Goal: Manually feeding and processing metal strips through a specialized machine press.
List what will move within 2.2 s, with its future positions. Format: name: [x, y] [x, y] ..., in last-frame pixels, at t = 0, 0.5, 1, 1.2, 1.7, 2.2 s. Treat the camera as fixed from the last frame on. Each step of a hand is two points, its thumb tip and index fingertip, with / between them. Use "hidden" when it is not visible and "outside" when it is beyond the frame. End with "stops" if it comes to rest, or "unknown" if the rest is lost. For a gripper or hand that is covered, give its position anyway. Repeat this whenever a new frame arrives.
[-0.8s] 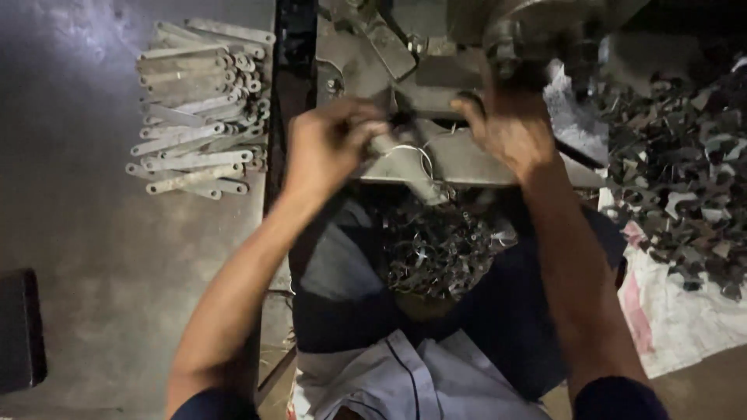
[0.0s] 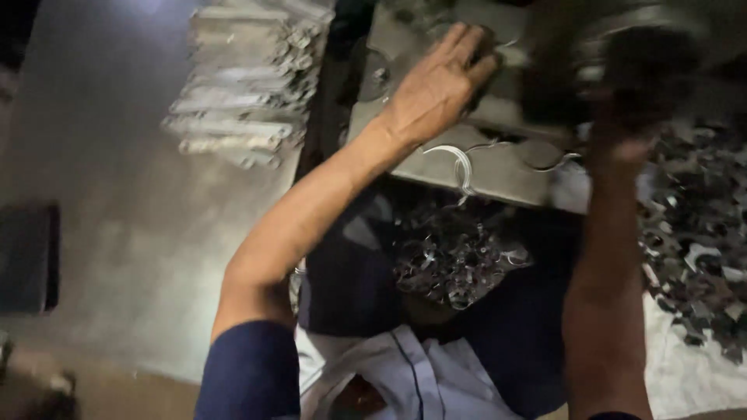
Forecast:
flat metal strip with end holes: [226, 146] [226, 158] [177, 155] [388, 163] [510, 63] hidden
left hand: [462, 91]/[486, 60] [198, 173]/[188, 156] [201, 139]/[213, 129] [381, 120]/[383, 103] [493, 77]/[509, 67] [397, 117]/[418, 80]
right hand: [626, 105]/[629, 85] [483, 253]/[482, 234] [487, 238]/[488, 216] [522, 168]/[518, 152] [610, 121]/[623, 112] [614, 149]/[624, 147]

